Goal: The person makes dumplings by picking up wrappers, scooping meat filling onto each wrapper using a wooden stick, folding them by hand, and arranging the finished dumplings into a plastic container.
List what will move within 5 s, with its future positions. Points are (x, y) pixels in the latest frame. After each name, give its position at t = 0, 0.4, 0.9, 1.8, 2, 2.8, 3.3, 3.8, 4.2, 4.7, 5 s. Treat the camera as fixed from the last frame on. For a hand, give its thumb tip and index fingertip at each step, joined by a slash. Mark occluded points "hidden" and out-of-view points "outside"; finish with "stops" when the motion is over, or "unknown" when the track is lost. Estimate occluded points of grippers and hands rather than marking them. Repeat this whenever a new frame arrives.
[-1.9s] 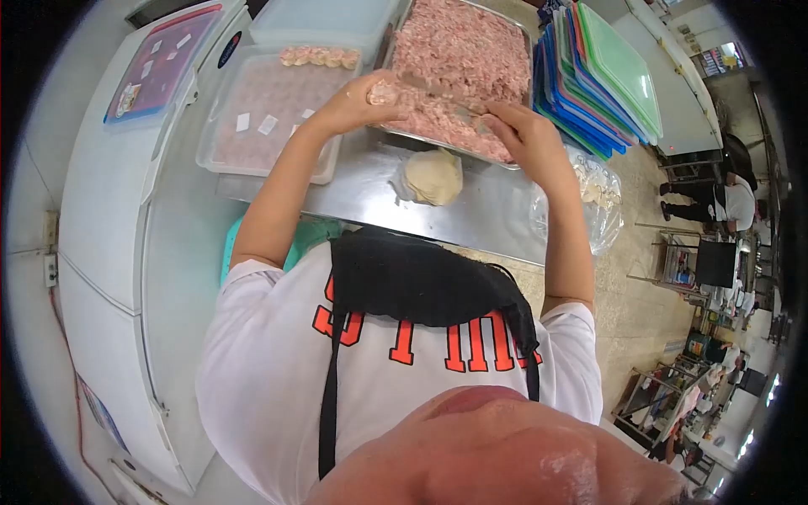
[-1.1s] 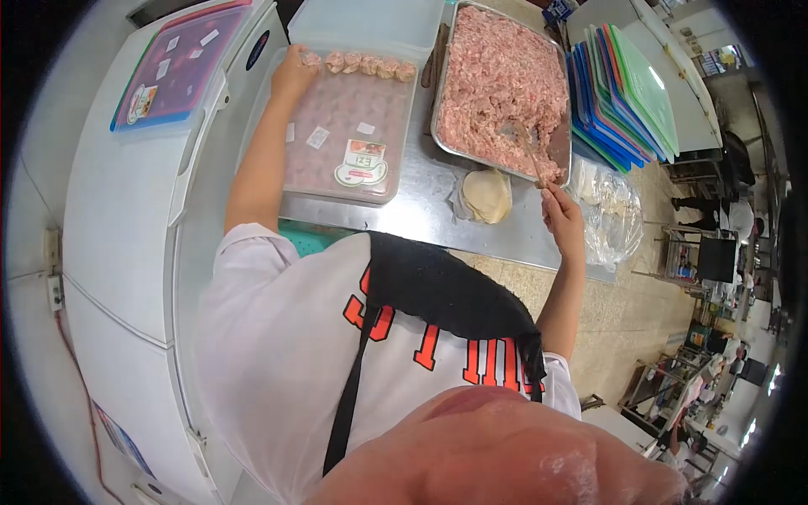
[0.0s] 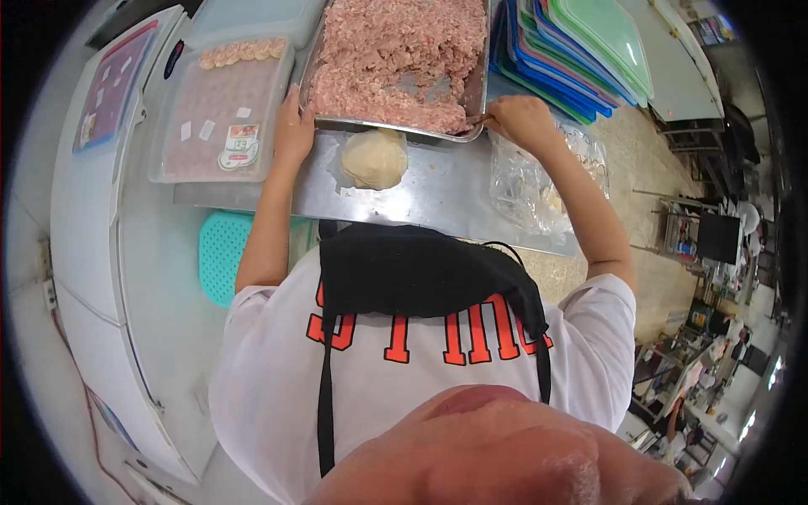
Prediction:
wooden spreading stick: (476, 120) (423, 88) (417, 52) (388, 42) (366, 42) (431, 53) (411, 68) (391, 85) (351, 70) (448, 29) (449, 21)
right hand: (492, 118)/(498, 115) (431, 89)/(444, 85) (434, 46)/(449, 47) (408, 35)/(428, 37) (385, 34)/(411, 33) (445, 48)/(455, 51) (461, 51)/(469, 54) (405, 81)/(417, 80) (397, 59)/(406, 60) (481, 21)/(491, 27) (470, 18)/(481, 24)

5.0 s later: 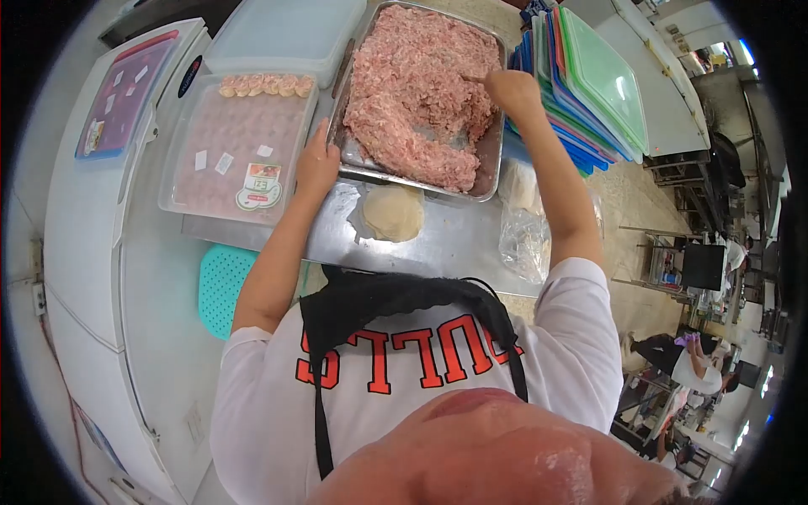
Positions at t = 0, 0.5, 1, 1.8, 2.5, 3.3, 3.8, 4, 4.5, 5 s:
wooden spreading stick: (473, 80) (462, 111) (448, 150) (441, 190) (454, 173) (468, 178) (450, 163) (441, 185) (423, 149) (429, 184)
dumpling wrapper / meat dumpling: hidden hidden hidden (407, 217) (400, 218) (378, 199) (353, 178) (346, 172) (389, 134) (345, 134)
left hand: (332, 143)/(324, 117) (331, 141)/(322, 116) (331, 143)/(323, 120) (398, 221)/(400, 207) (393, 212)/(384, 207) (375, 190)/(374, 190) (336, 165)/(345, 153) (332, 162)/(340, 150) (354, 112)/(385, 106) (304, 110)/(342, 104)
right hand: (494, 79)/(502, 85) (468, 156)/(472, 157) (473, 151)/(480, 156) (466, 185)/(478, 190) (463, 175)/(476, 175) (488, 182)/(503, 182) (473, 164)/(484, 165) (459, 184)/(468, 187) (444, 167)/(441, 164) (452, 185)/(458, 189)

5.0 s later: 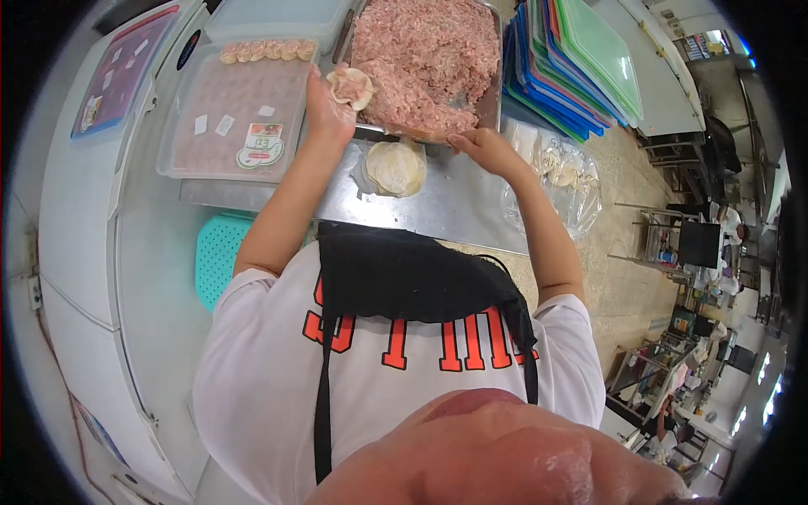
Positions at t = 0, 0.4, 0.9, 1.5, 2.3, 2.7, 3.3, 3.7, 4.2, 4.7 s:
wooden spreading stick: (432, 136) (429, 105) (459, 139) (472, 123) (486, 120) (472, 126) (409, 116) (380, 93) (430, 114) (431, 116)
dumpling wrapper / meat dumpling: (350, 87) (373, 98) (349, 89) (414, 116) (415, 119) (420, 117) (349, 110) (264, 77) (205, 61) (218, 54)
left hand: (310, 64)/(346, 61) (337, 63)/(381, 65) (343, 76)/(344, 66) (431, 130)/(428, 106) (438, 136)/(425, 101) (438, 136)/(428, 109) (375, 126)/(370, 98) (289, 104)/(287, 80) (212, 58)/(199, 44) (223, 51)/(206, 32)
right hand: (454, 136)/(460, 142) (465, 126)/(465, 113) (476, 137)/(487, 140) (509, 133)/(503, 122) (511, 139)/(506, 133) (509, 146)/(505, 132) (458, 135)/(455, 118) (416, 118)/(418, 105) (443, 143)/(440, 136) (444, 147)/(441, 143)

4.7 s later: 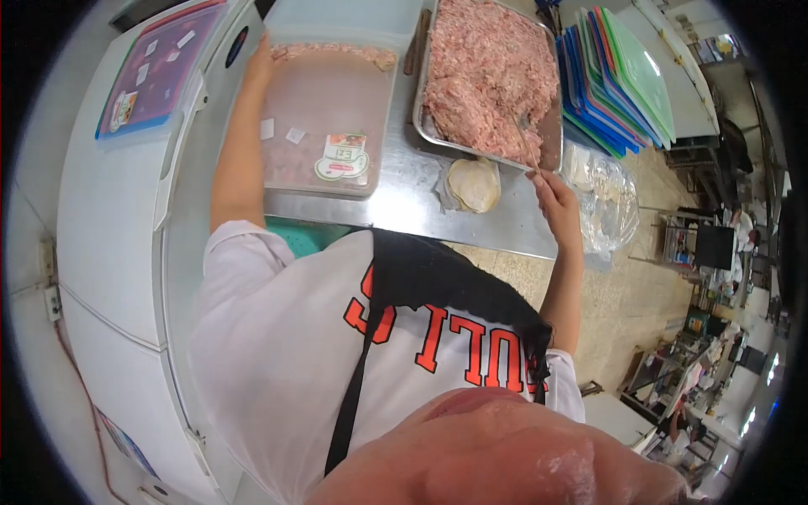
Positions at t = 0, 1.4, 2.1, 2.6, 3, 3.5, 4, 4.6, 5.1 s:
wooden spreading stick: (524, 145) hidden (503, 151) (500, 150) (498, 149) (510, 138) (525, 141) (541, 151) (525, 147)
dumpling wrapper / meat dumpling: hidden (495, 178) (459, 184) (433, 177) (424, 139) (469, 117) (493, 121) (544, 151) (498, 138)
left hand: (284, 51)/(264, 28) (482, 167)/(480, 165) (458, 175)/(457, 169) (432, 164)/(436, 161) (411, 119)/(418, 113) (430, 79)/(468, 81) (457, 84)/(489, 87) (547, 162)/(546, 136) (507, 149)/(491, 133)
right hand: (537, 176)/(530, 170) (531, 142)/(531, 141) (509, 150)/(518, 152) (500, 141)/(510, 143) (507, 143)/(508, 151) (542, 154)/(541, 141) (557, 160)/(554, 144) (575, 169)/(564, 155) (552, 155)/(549, 151)

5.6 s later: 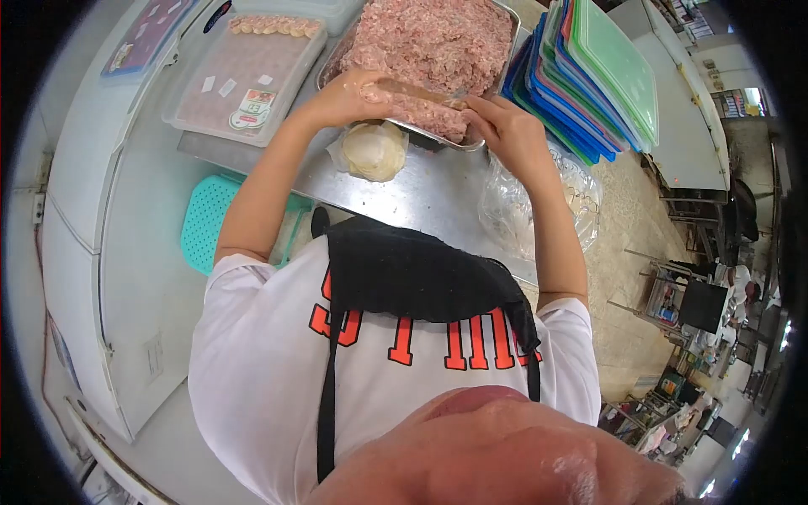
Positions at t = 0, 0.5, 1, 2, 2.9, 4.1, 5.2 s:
wooden spreading stick: (422, 93) (370, 79) (422, 80) (415, 81) (397, 84) hidden hidden
dumpling wrapper / meat dumpling: (374, 91) (350, 74) (231, 42) (239, 23) (224, 25) stops
left hand: (396, 112)/(394, 90) (354, 87)/(357, 66) (232, 43)/(225, 34) (241, 13)/outside (373, 159)/(379, 149) (365, 153)/(366, 145) (360, 160)/(363, 144)
right hand: (465, 115)/(464, 102) (423, 101)/(424, 90) (436, 108)/(440, 103) (442, 86)/(458, 95) (427, 88)/(437, 92) (384, 97)/(391, 99) (394, 93)/(405, 96)

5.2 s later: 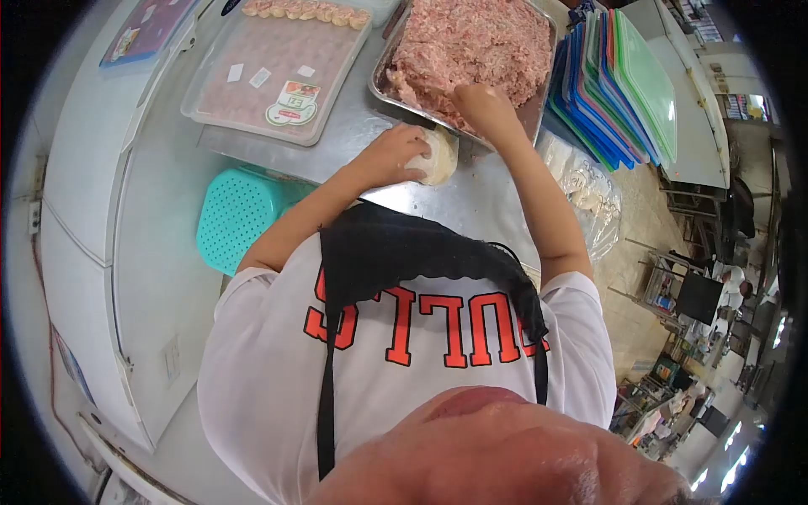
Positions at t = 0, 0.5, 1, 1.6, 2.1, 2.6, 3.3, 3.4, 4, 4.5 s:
wooden spreading stick: hidden hidden hidden (455, 111) (444, 104) (451, 94) (461, 80) (481, 84) (490, 104) (535, 120)
dumpling wrapper / meat dumpling: (436, 155) (434, 155) (430, 154) (430, 136) (422, 122) (329, 58) (415, 63) (422, 63) (442, 79) (482, 89)
round dumpling wrapper: hidden hidden hidden (409, 149) (391, 143) stops
left hand: (422, 168)/(425, 151) (425, 155)/(424, 150) (421, 144)/(421, 139) (425, 115)/(431, 114) (412, 102)/(416, 97) (310, 45)/(319, 35) (391, 26)/(433, 29) (392, 33)/(432, 37) (412, 44)/(450, 52) (491, 77)/(488, 53)
right hand: (455, 100)/(464, 104) (456, 109)/(467, 110) (446, 111)/(455, 115) (446, 121)/(445, 132) (438, 115)/(438, 126) (442, 107)/(455, 111) (495, 107)/(493, 97) (512, 112)/(510, 101) (524, 131)/(520, 119) (553, 126)/(541, 117)

